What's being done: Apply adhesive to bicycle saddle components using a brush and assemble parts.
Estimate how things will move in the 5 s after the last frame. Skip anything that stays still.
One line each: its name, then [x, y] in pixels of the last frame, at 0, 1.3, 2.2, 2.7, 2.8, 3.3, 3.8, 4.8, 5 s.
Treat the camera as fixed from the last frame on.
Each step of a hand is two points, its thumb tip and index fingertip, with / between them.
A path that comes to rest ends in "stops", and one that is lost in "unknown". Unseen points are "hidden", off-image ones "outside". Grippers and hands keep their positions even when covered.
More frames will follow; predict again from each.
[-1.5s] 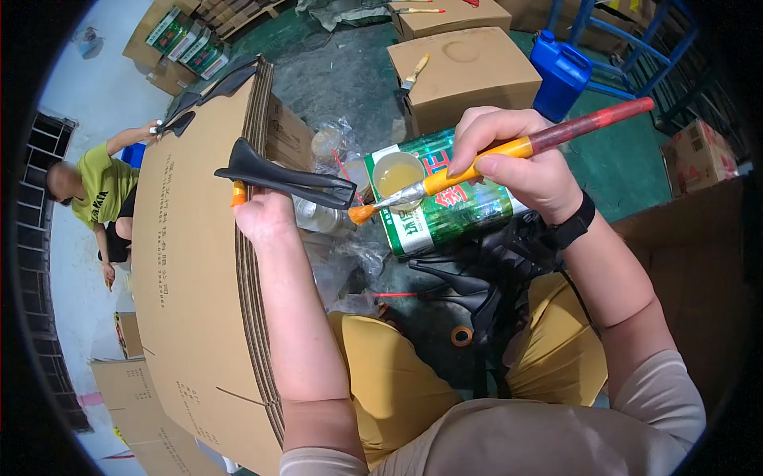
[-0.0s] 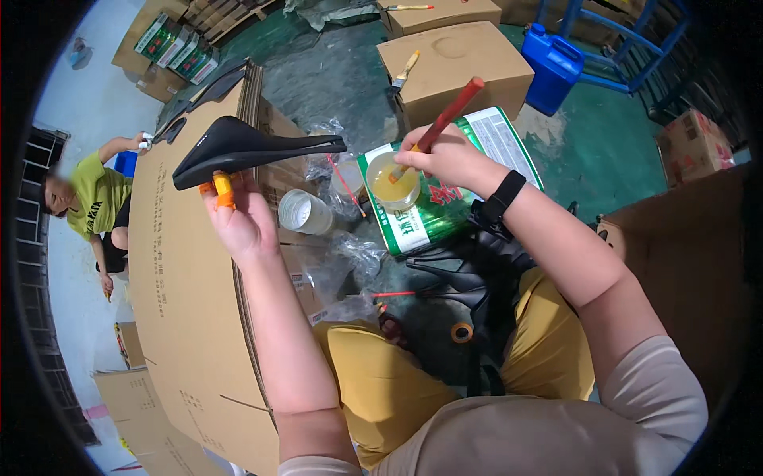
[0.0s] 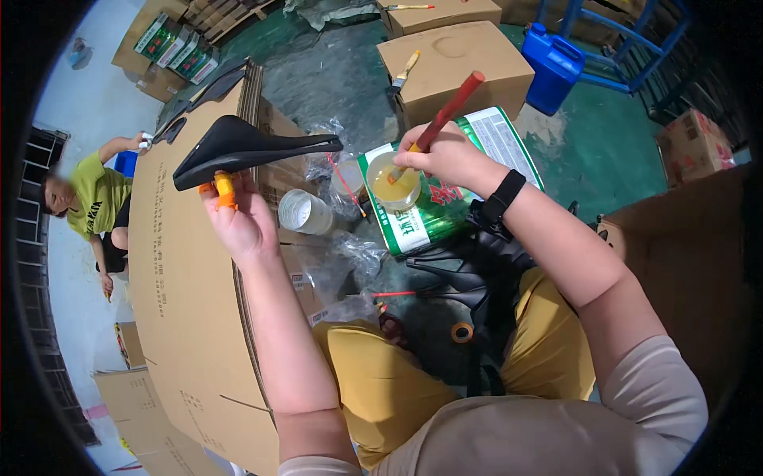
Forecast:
red and yellow handled brush: [434, 129] [544, 90] [518, 90] [505, 93] [506, 93] [514, 93] [524, 91] [443, 111] [497, 90]
black bicycle saddle cover: [248, 145] [341, 132] [309, 124] [317, 124] [316, 124] [299, 125] [286, 137] [271, 142] [279, 142]
left hand: [210, 185]/[207, 164] [339, 159]/[321, 120] [273, 169]/[270, 146] [276, 171]/[275, 154] [274, 175]/[276, 155] [259, 175]/[256, 153] [248, 181]/[253, 162] [243, 187]/[230, 169] [249, 184]/[238, 166]
right hand: [400, 160]/[412, 160] [506, 76]/[487, 97] [496, 73]/[479, 87] [485, 77]/[470, 96] [483, 81]/[470, 97] [491, 81]/[478, 92] [504, 77]/[489, 85] [414, 139]/[416, 141] [456, 93]/[446, 109]

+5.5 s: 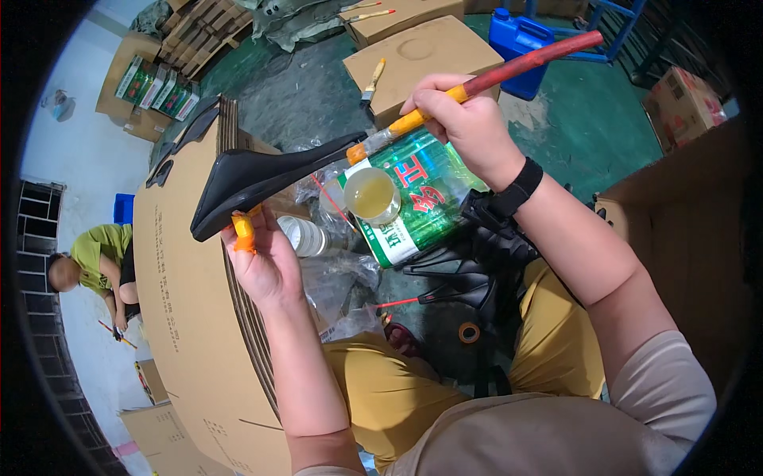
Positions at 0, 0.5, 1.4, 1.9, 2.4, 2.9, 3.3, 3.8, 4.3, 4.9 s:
red and yellow handled brush: [467, 90] [467, 96] [450, 114] [434, 137] [447, 194] [356, 227] [342, 215] [348, 248] [382, 236] [389, 141]
black bicycle saddle cover: [260, 176] [256, 181] [246, 188] [254, 172] [278, 178] [298, 198] [293, 200] [317, 269] [298, 281] [264, 222]
left hand: [235, 226]/[222, 208] [223, 228]/[225, 207] [228, 227]/[222, 214] [256, 204]/[227, 187] [284, 191]/[258, 178] [311, 213]/[290, 205] [317, 226]/[288, 221] [279, 299]/[219, 266] [285, 287]/[235, 236] [253, 249]/[225, 233]
right hand: [418, 95]/[411, 115] [411, 100]/[402, 116] [401, 125]/[400, 140] [371, 174]/[376, 171] [383, 191]/[375, 194] [312, 226]/[332, 203] [304, 218]/[329, 189] [324, 255]/[327, 220] [328, 239]/[336, 213] [374, 172]/[378, 174]

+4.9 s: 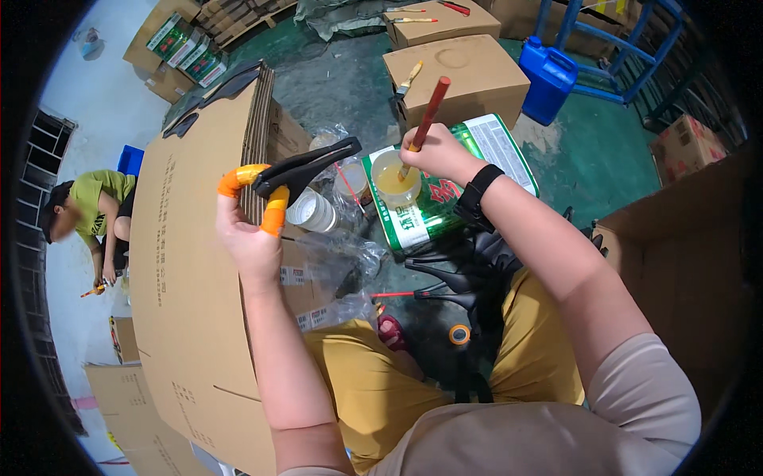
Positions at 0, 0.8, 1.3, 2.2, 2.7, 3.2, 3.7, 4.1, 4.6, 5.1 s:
red and yellow handled brush: [423, 129] [491, 75] [503, 80] [506, 79] [489, 87] [436, 104] [475, 84] [493, 76] [511, 85] [458, 102]
black bicycle saddle cover: [303, 168] [348, 147] [360, 144] [337, 151] [322, 157] [311, 157] [339, 159] [347, 158] [331, 159] [281, 170]
left hand: [285, 191]/[261, 170] [325, 171]/[312, 148] [348, 167]/[331, 140] [311, 177]/[281, 155] [286, 188]/[258, 166] [279, 187]/[257, 169] [308, 181]/[287, 152] [308, 181]/[290, 152] [276, 193]/[259, 158] [233, 202]/[218, 179]
right hand: [404, 153]/[406, 157] [463, 70]/[452, 82] [464, 78]/[454, 92] [465, 79]/[460, 92] [447, 94]/[439, 104] [408, 131]/[411, 133] [423, 87]/[415, 106] [443, 78]/[430, 96] [466, 89]/[460, 102] [420, 124]/[420, 130]

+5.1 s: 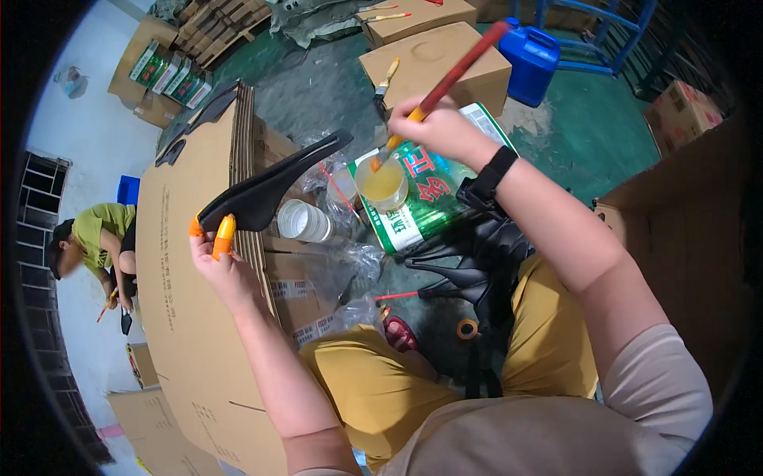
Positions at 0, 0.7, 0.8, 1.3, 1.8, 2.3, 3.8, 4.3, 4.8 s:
red and yellow handled brush: [433, 98] [441, 87] [454, 73] [468, 86] [471, 84] [473, 90] [481, 80] [401, 124] [446, 67]
black bicycle saddle cover: [265, 190] [280, 189] [285, 184] [291, 184] [299, 183] [286, 188] [266, 210] [259, 218] [267, 217]
left hand: [223, 227]/[206, 207] [228, 214]/[221, 196] [233, 208]/[227, 189] [240, 203]/[239, 186] [237, 202]/[239, 184] [227, 210]/[228, 192] [195, 269]/[183, 228] [194, 272]/[183, 237] [204, 268]/[193, 230]
right hand: [396, 126]/[398, 131] [404, 108]/[408, 119] [411, 85]/[407, 101] [412, 106]/[415, 113] [414, 107]/[417, 111] [421, 106]/[422, 120] [439, 90]/[435, 106] [380, 157]/[390, 154] [416, 75]/[416, 90]

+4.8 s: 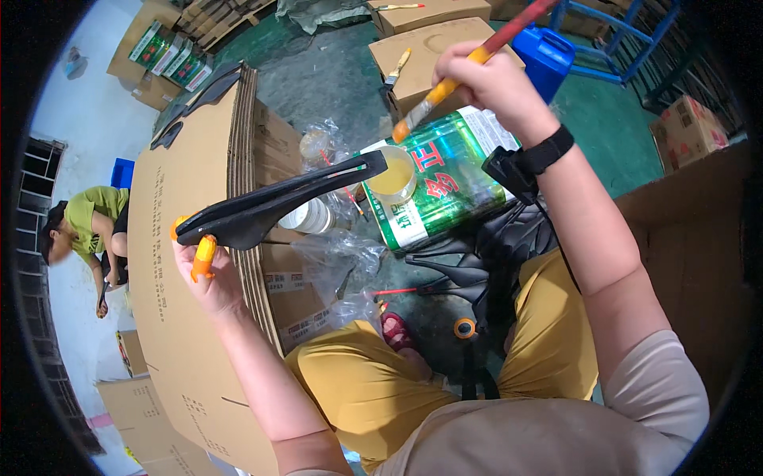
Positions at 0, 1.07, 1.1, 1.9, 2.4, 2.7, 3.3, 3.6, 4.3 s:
red and yellow handled brush: [472, 61] [490, 79] [493, 81] [411, 119] [432, 68] [451, 64] [444, 75] [453, 71] [470, 63]
black bicycle saddle cover: [268, 207] [281, 201] [281, 201] [279, 201] [323, 209] [329, 206] [335, 210] [335, 213] [324, 208]
left hand: [198, 262]/[188, 218] [208, 239]/[202, 204] [206, 241]/[200, 205] [257, 249]/[243, 243] [298, 272]/[315, 267] [310, 269]/[320, 271] [317, 269]/[326, 268] [325, 272]/[326, 276] [304, 270]/[291, 279]
right hand: [439, 66]/[438, 81] [431, 100]/[436, 113] [437, 101]/[443, 114] [393, 154]/[401, 150] [416, 59]/[405, 78] [433, 62]/[425, 77] [428, 66]/[419, 84] [428, 75]/[420, 91] [444, 73]/[438, 83]

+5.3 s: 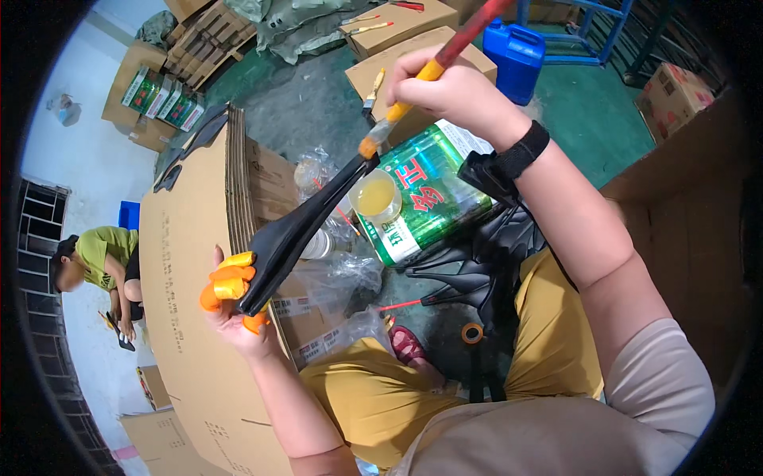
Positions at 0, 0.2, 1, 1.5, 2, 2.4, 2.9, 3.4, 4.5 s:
red and yellow handled brush: [432, 71] [500, 49] [459, 139] [555, 100] [498, 149] [489, 148] [493, 151] [502, 145] [387, 149]
black bicycle saddle cover: [293, 232] [260, 211] [414, 110] [496, 112] [460, 166] [447, 161] [457, 154] stops
left hand: [258, 289]/[234, 284] [229, 267]/[200, 253] [364, 164]/[339, 150] [437, 203]/[420, 153] [436, 237]/[444, 209] [433, 237]/[438, 212] [449, 219]/[454, 202] [448, 206]/[452, 198] [454, 288]/[453, 280]
right hand: [402, 85]/[398, 96] [449, 45]/[442, 54] [417, 149]/[435, 134] [519, 108]/[534, 96] [486, 156]/[497, 141] [477, 154]/[490, 138] [487, 155]/[499, 137] [500, 150]/[506, 133] [371, 184]/[382, 178]

